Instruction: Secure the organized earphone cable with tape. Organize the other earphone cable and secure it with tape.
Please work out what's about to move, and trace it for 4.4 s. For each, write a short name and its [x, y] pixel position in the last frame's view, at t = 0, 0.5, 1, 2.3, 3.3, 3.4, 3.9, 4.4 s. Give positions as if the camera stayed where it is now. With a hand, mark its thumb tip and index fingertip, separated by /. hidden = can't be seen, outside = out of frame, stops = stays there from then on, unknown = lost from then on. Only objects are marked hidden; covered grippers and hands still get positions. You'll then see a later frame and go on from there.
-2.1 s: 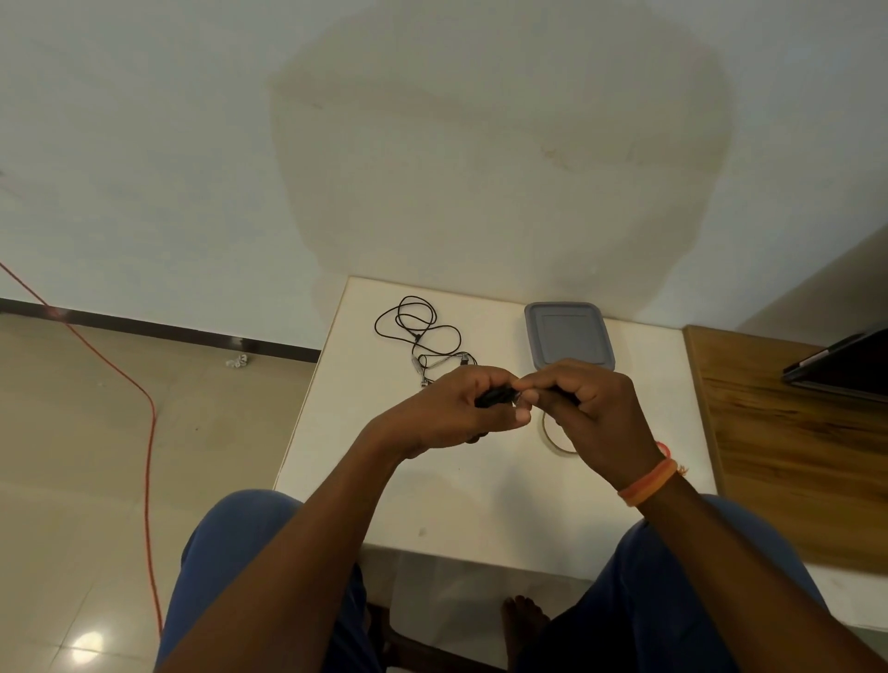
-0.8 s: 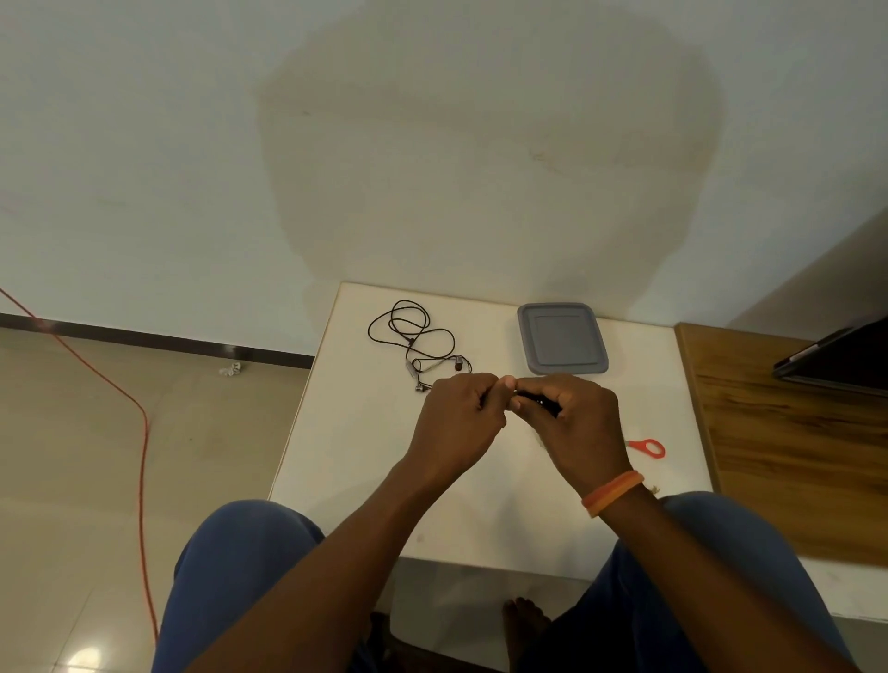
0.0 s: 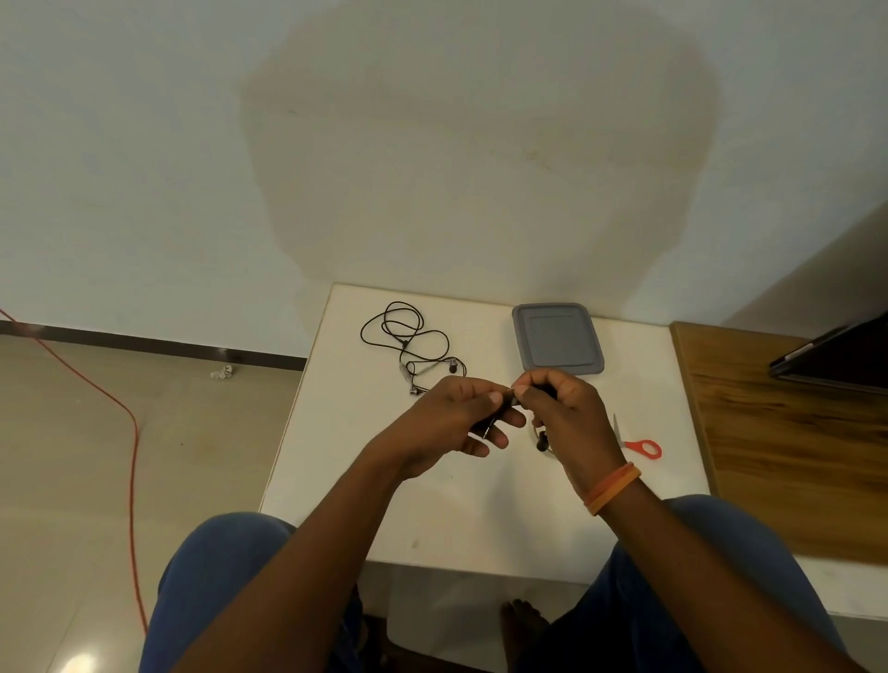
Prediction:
black earphones: [511, 402] [519, 396] [530, 405] [517, 409] [496, 336] [491, 330] [472, 324] [474, 327]
left hand: [499, 390]/[521, 400] [511, 396]/[527, 385] [493, 411]/[517, 393] [513, 417]/[503, 417] [446, 377]/[426, 348] [450, 381]/[434, 360] [455, 409]/[442, 394] [438, 447]/[437, 420]
right hand: [525, 383]/[513, 388] [530, 381]/[520, 392] [529, 376]/[520, 388] [518, 386]/[513, 389] [509, 340]/[503, 337] [501, 335]/[498, 328] [494, 341]/[487, 312] [458, 406]/[456, 393]

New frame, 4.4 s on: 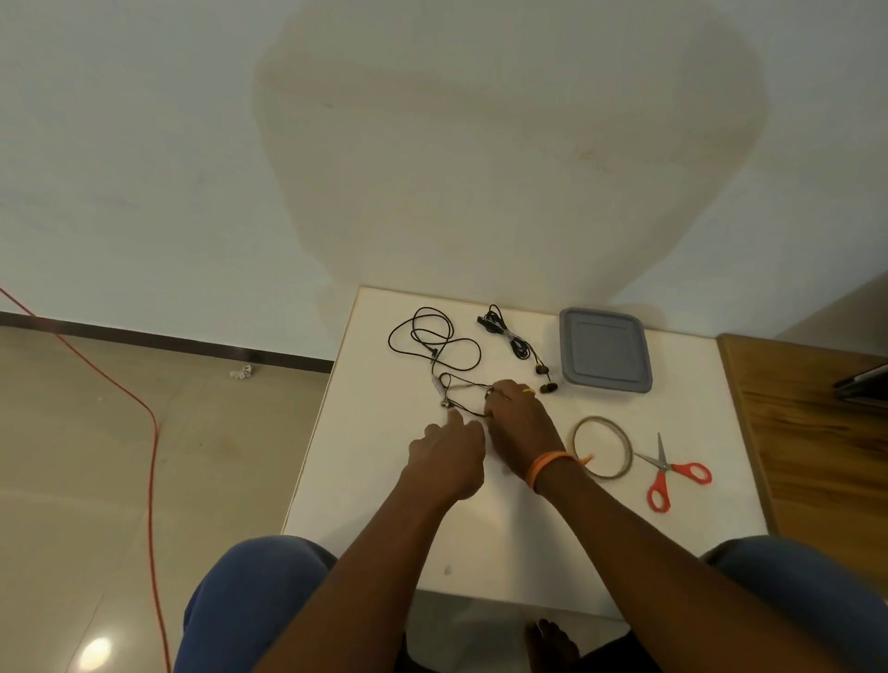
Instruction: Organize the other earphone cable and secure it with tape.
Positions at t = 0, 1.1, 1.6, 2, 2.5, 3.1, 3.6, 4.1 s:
black earphones with silver remote: [443, 357] [457, 380] [499, 395] [509, 394] [539, 440] [558, 401] [517, 408] [553, 389]
left hand: [472, 467]/[471, 436] [452, 387]/[435, 377] [446, 368]/[457, 367] [430, 347]/[457, 353] [527, 397]/[499, 338] [482, 393]/[477, 409] [520, 376]/[520, 404] [495, 385]/[498, 408]
right hand: [491, 420]/[489, 406] [474, 365]/[476, 367] [564, 378]/[563, 385] [590, 381]/[596, 394] [585, 351]/[584, 352] [627, 379]/[626, 389] [522, 386]/[510, 381] [624, 360]/[613, 355]

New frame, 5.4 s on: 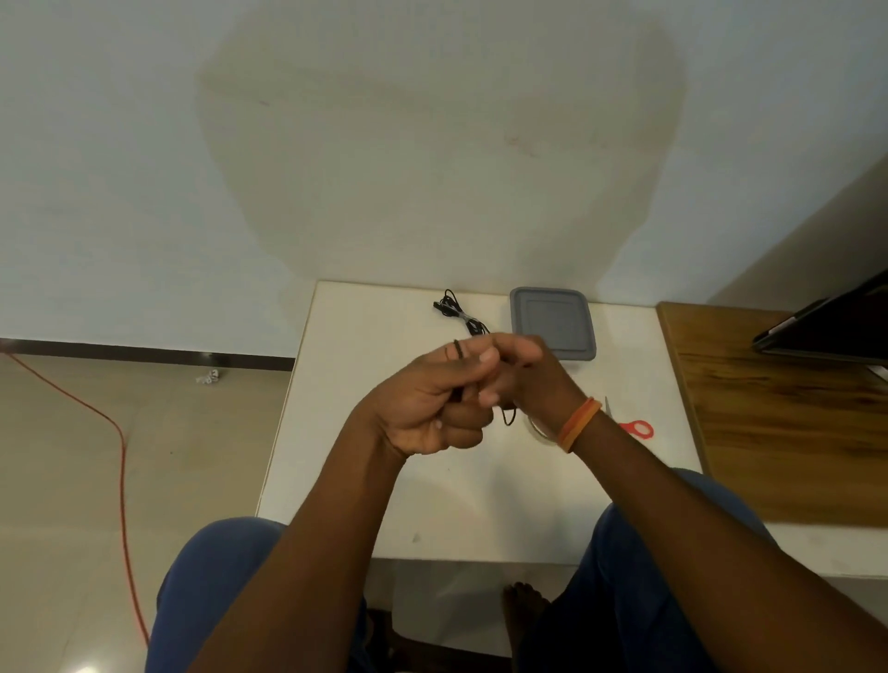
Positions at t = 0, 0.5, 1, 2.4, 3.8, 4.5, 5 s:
black earphones with silver remote: [461, 354] [440, 384] [475, 397] [439, 354] [460, 374] [460, 385] [474, 433]
left hand: [505, 354]/[541, 362] [443, 353]/[457, 282] [487, 349]/[484, 409] [487, 349]/[434, 275] [503, 352]/[531, 319] [486, 371]/[460, 353] [531, 381]/[542, 467]
right hand: [463, 367]/[462, 370] [451, 395]/[438, 404] [485, 392]/[484, 388] [462, 391]/[463, 413] [496, 371]/[484, 385] [481, 404]/[475, 413] [502, 374]/[496, 374]

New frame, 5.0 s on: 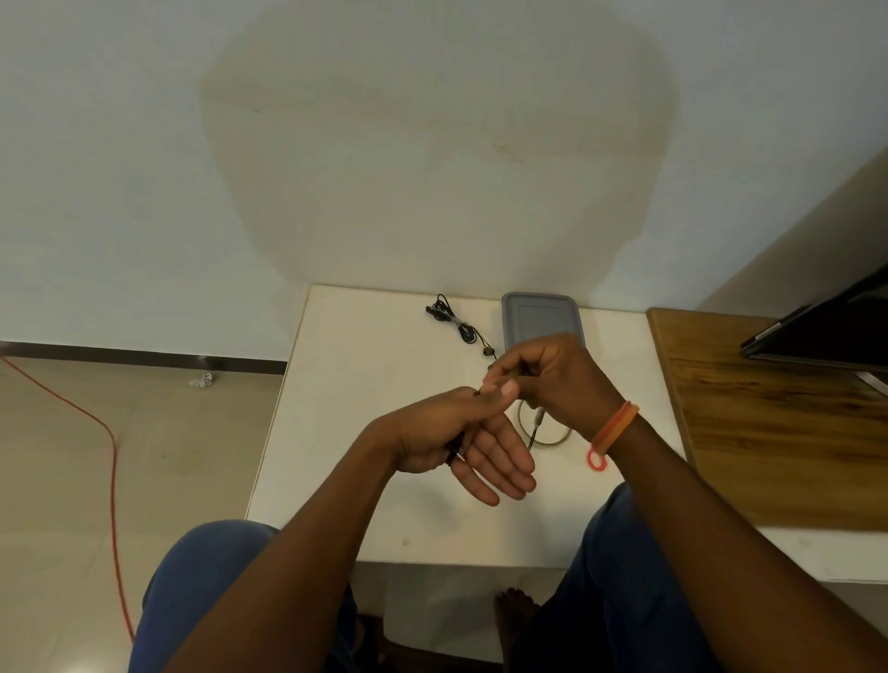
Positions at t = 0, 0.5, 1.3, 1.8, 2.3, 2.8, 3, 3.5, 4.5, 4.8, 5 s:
black earphones with silver remote: [462, 436] [438, 376] [478, 407] [461, 428] [431, 374] [433, 346] [446, 368] [450, 438] [438, 405] [435, 406] [429, 409]
left hand: [517, 385]/[529, 469] [427, 297]/[483, 291] [495, 370]/[494, 450] [505, 364]/[528, 449] [415, 295]/[491, 297] [468, 327]/[476, 325] [473, 360]/[468, 384] [507, 380]/[506, 459] [435, 317]/[485, 428] [450, 320]/[502, 420] [456, 333]/[497, 416]
right hand: [491, 378]/[485, 378] [463, 383]/[455, 394] [495, 394]/[484, 384] [478, 362]/[473, 364] [457, 385]/[453, 391] [450, 419]/[446, 424] [474, 413]/[468, 414] [473, 379]/[465, 379] [469, 374]/[450, 374] [470, 369]/[454, 382] [467, 370]/[450, 386]

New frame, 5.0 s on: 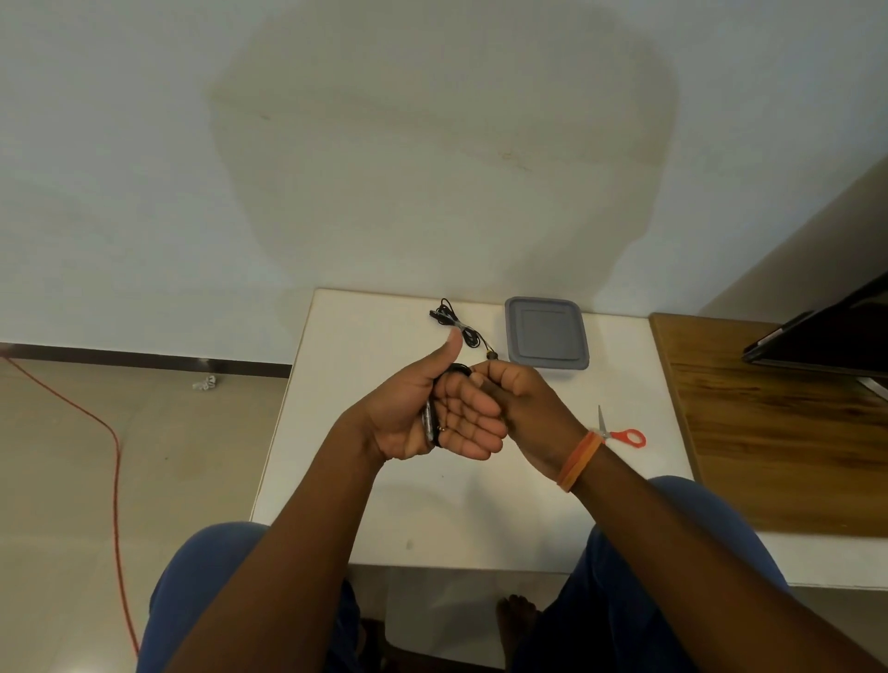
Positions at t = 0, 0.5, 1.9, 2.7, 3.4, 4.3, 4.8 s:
black earphones with silver remote: [434, 412] [436, 416] [474, 375] [452, 357] [462, 357] [500, 338] [460, 353]
left hand: [462, 337]/[502, 420] [465, 339]/[479, 429] [447, 344]/[475, 360] [442, 348]/[473, 350] [451, 335]/[475, 356] [486, 340]/[498, 351] [473, 349]/[502, 346]
right hand: [472, 374]/[455, 390] [470, 387]/[460, 398] [490, 351]/[478, 364] [450, 368]/[447, 356] [472, 403]/[479, 379] [497, 352]/[493, 365] [463, 367]/[465, 342]

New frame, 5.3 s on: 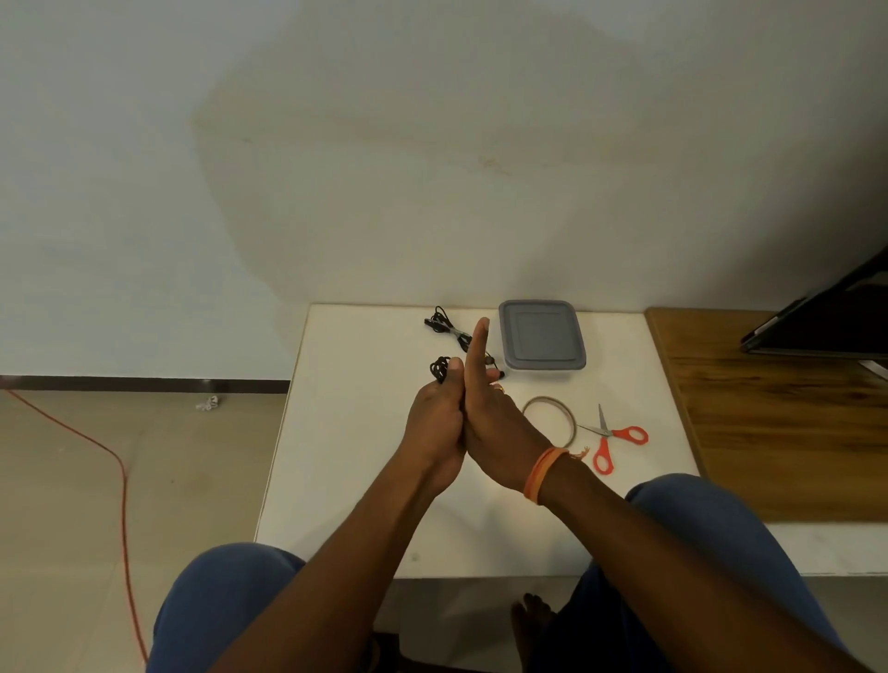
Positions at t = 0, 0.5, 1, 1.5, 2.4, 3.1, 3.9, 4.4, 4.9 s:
black earphones with silver remote: [441, 372] [410, 376] [448, 388] [454, 392] [457, 384] [472, 387] [436, 415] [440, 419] [455, 415]
roll of clear tape: [549, 422] [549, 422] [549, 422] [545, 424] [502, 396] [508, 380] [476, 406] [494, 444] [482, 456]
left hand: [458, 358]/[493, 368] [438, 353]/[437, 391] [463, 376]/[462, 404] [469, 383]/[473, 404] [492, 385]/[493, 413] [503, 387]/[500, 406] [448, 428]/[460, 429] [476, 426]/[486, 442] [476, 436]/[470, 450]
right hand: [441, 408]/[484, 327] [475, 429]/[475, 363] [607, 436]/[601, 426] [559, 433]/[568, 444] [520, 382]/[522, 354] [528, 366]/[528, 356] [548, 374]/[548, 382] [526, 385]/[521, 393] [538, 401]/[536, 411]

